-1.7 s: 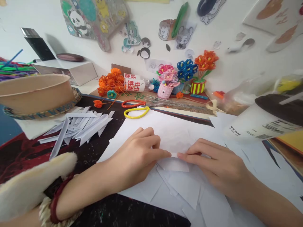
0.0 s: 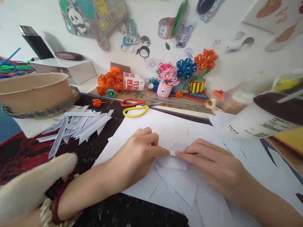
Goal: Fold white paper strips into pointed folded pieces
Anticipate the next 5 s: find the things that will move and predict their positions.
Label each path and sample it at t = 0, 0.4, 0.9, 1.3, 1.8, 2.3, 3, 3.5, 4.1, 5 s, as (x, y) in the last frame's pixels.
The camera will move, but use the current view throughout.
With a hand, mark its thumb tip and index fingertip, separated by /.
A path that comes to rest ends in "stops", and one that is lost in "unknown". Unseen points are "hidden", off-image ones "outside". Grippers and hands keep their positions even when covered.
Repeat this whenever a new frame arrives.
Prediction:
left hand: (157, 149)/(172, 155) (157, 151)/(170, 157) (160, 152)/(167, 159) (156, 151)/(169, 156) (153, 148)/(171, 157) (151, 147)/(170, 157) (153, 148)/(169, 156) (166, 159)/(166, 158) (166, 161)/(165, 161) (166, 160)/(170, 157)
right hand: (196, 155)/(176, 156) (192, 156)/(177, 162) (189, 158)/(179, 163) (190, 158)/(179, 162) (191, 162)/(179, 164) (194, 161)/(178, 159) (191, 160)/(177, 160) (196, 157)/(179, 156) (195, 156)/(179, 157) (204, 159)/(178, 156)

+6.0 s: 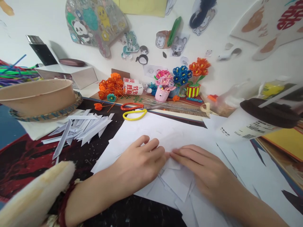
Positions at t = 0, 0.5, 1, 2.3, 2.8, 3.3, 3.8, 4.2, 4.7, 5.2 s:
white folded paper piece: (172, 162) (170, 162) (164, 158) (164, 159) (163, 157) (164, 156) (166, 161) (173, 160) (181, 168) (182, 175)
left hand: (163, 158)/(167, 156) (162, 156)/(167, 155) (152, 149)/(167, 148) (140, 144)/(161, 154) (139, 139)/(155, 146) (146, 146)/(156, 153) (156, 154)/(155, 152) (160, 155)/(159, 156) (172, 163)/(164, 176) (170, 171)/(172, 177)
right hand: (198, 162)/(172, 156) (190, 163)/(169, 152) (190, 166)/(169, 154) (194, 169)/(169, 156) (194, 168)/(168, 156) (190, 164)/(168, 156) (187, 162)/(168, 156) (182, 157)/(185, 166) (191, 151)/(201, 174) (193, 159)/(201, 179)

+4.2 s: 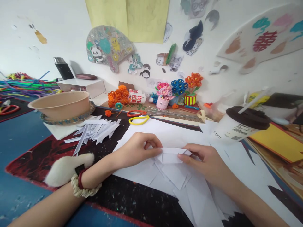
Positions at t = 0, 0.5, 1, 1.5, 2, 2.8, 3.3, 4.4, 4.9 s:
white folded paper piece: (171, 156) (176, 159) (177, 165) (171, 144) (170, 152) (172, 155) (170, 161) (172, 161) (172, 159)
left hand: (161, 151)/(159, 153) (169, 155)/(164, 167) (168, 161)/(170, 167) (175, 156)/(165, 160) (172, 148)/(166, 148) (164, 152)/(162, 153) (162, 159)/(165, 156) (160, 158)/(167, 156) (162, 155)/(168, 156)
right hand: (179, 153)/(182, 161) (184, 146)/(193, 165) (186, 152)/(193, 169) (177, 155)/(172, 148) (178, 158)/(187, 168) (177, 157)/(186, 165) (174, 162)/(175, 160) (178, 160)/(175, 159) (178, 157)/(174, 156)

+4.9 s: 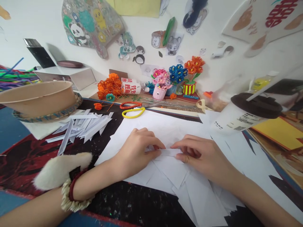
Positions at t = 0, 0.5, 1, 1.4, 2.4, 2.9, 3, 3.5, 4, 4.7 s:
white folded paper piece: (170, 154) (168, 153) (168, 149) (168, 148) (168, 153) stops
left hand: (159, 151)/(165, 151) (158, 150)/(164, 149) (158, 144)/(163, 144) (158, 143)/(163, 143) (158, 146)/(167, 150) (157, 147)/(164, 153) (159, 148)/(163, 153) (161, 150)/(163, 153) (162, 153)/(163, 153) (159, 147)/(166, 148)
right hand: (177, 152)/(172, 151) (177, 152)/(169, 148) (176, 146)/(171, 145) (177, 144)/(173, 145) (183, 147)/(172, 150) (186, 150)/(170, 152) (186, 150)/(171, 150) (182, 149)/(175, 155) (184, 149)/(173, 151) (182, 149)/(177, 154)

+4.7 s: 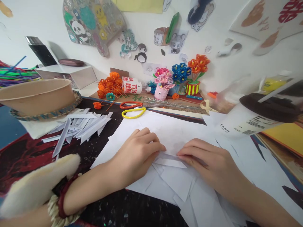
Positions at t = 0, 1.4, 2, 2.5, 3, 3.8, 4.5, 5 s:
white folded paper piece: (170, 160) (172, 161) (176, 163) (179, 163) (169, 160) (173, 159) (172, 159) (167, 153)
left hand: (159, 150)/(168, 152) (163, 159)/(162, 162) (163, 164)/(169, 159) (161, 166)/(169, 161) (162, 159)/(165, 156) (160, 158)/(171, 157) (159, 157)/(170, 158) (158, 156)/(162, 158)
right hand: (185, 153)/(179, 159) (189, 164)/(191, 180) (206, 165)/(182, 164) (201, 159)/(184, 160) (181, 164)/(173, 167) (182, 161)/(173, 160) (179, 162)/(179, 161) (174, 151)/(174, 155)

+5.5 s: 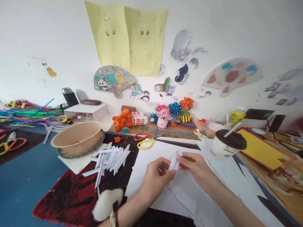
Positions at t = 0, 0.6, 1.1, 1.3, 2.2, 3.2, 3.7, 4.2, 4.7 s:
white folded paper piece: (174, 163) (177, 168) (182, 175) (184, 176) (182, 170) (179, 165) (180, 173) (177, 173) (182, 181)
left hand: (175, 171)/(173, 170) (177, 156)/(175, 164) (185, 162)/(180, 167) (185, 162)/(182, 166) (179, 157)/(177, 161) (175, 152)/(176, 160) (180, 160)/(179, 167) (177, 161)/(177, 167) (177, 162)/(176, 172)
right hand: (177, 156)/(177, 164) (181, 158)/(181, 167) (186, 164)/(184, 170) (187, 165)/(187, 170) (184, 166)/(184, 173) (178, 162)/(181, 169) (179, 169)/(184, 178) (177, 171)/(180, 179) (179, 178)/(182, 183)

